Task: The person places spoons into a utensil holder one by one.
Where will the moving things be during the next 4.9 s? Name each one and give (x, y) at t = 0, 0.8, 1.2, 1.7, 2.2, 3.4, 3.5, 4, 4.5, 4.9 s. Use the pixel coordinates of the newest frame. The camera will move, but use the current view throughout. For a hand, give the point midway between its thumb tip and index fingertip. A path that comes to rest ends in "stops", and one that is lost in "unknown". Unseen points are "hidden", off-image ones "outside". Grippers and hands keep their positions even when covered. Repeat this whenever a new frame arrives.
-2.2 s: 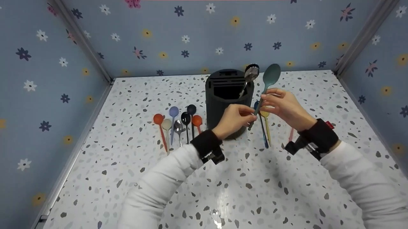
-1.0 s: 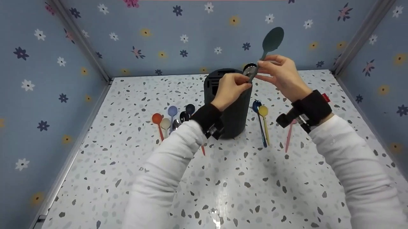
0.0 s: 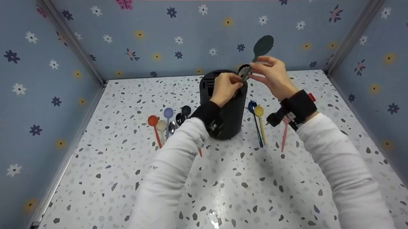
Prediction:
dark green spoon: (252, 64) (248, 70) (247, 74) (240, 86) stops
left hand: (237, 79) (236, 81) (236, 82) (232, 81) (238, 87) (241, 121) (241, 124) (238, 130) (237, 134) (239, 138)
right hand: (248, 59) (246, 64) (244, 69) (249, 75) (257, 82) (278, 115) (279, 117) (283, 123) (280, 125) (278, 125)

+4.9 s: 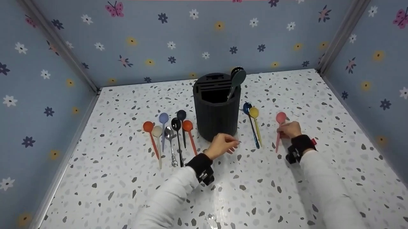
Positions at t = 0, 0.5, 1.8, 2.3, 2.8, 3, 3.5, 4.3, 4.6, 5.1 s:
pink spoon: (279, 132) (273, 131) (255, 133) (254, 132) (254, 128) (254, 127) (254, 124) (254, 118) (254, 113) (254, 100)
left hand: (235, 140) (235, 142) (244, 143) (244, 143) (243, 140) (243, 139) (243, 136) (242, 129) (241, 126) (241, 116)
right hand: (274, 126) (268, 125) (252, 127) (250, 126) (249, 123) (249, 122) (248, 118) (248, 110) (248, 106) (248, 95)

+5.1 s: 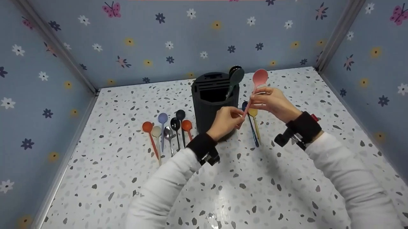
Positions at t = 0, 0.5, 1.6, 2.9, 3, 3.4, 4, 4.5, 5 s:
pink spoon: (251, 98) (250, 85) (247, 64) (243, 70) (243, 71) (235, 89) stops
left hand: (240, 115) (238, 102) (231, 82) (229, 83) (229, 83) (227, 84) (232, 96) (236, 111) (235, 123)
right hand: (247, 93) (246, 80) (242, 60) (239, 65) (239, 67) (241, 75) (248, 87) (253, 98) (254, 107)

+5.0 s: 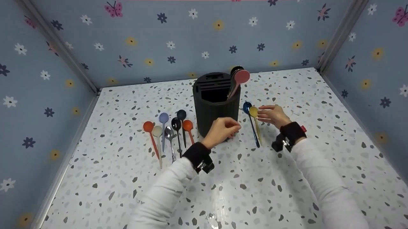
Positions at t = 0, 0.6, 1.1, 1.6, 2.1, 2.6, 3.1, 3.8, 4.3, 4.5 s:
yellow spoon: (257, 126) (257, 126) (257, 126) (257, 125) (258, 127) (262, 125) (259, 125) (248, 128) (245, 130) (244, 130)
left hand: (236, 124) (233, 133) (233, 136) (234, 139) (232, 142) (231, 143) (232, 142) (233, 140) stops
right hand: (255, 107) (253, 115) (252, 120) (252, 123) (254, 126) (257, 122) (254, 121) (243, 124) (239, 126) (239, 127)

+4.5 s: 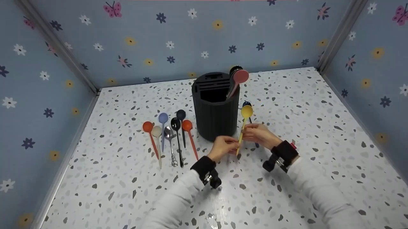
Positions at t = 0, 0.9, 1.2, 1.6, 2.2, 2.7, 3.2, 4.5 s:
yellow spoon: (243, 130) (244, 122) (245, 118) (247, 109) (247, 95) (246, 79) (244, 69) (239, 83)
left hand: (235, 141) (236, 135) (237, 131) (238, 123) (236, 110) (233, 96) (230, 86) (226, 88)
right hand: (238, 126) (240, 118) (241, 113) (242, 104) (242, 90) (241, 75) (239, 67) (240, 76)

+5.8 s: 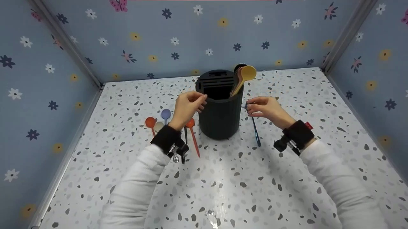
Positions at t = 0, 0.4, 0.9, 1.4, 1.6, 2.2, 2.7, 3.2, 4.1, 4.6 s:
orange spoon: (194, 137) (194, 137) (194, 137) (194, 137) (194, 137) (194, 137) (195, 134) (194, 134) (197, 137) (203, 135)
left hand: (202, 94) (194, 104) (189, 116) (189, 122) (190, 123) (187, 123) (187, 126) (188, 128) (189, 132) (192, 134)
right hand: (243, 102) (239, 110) (233, 121) (226, 130) (223, 133) (220, 139) (221, 142) (219, 143) (217, 146) (214, 147)

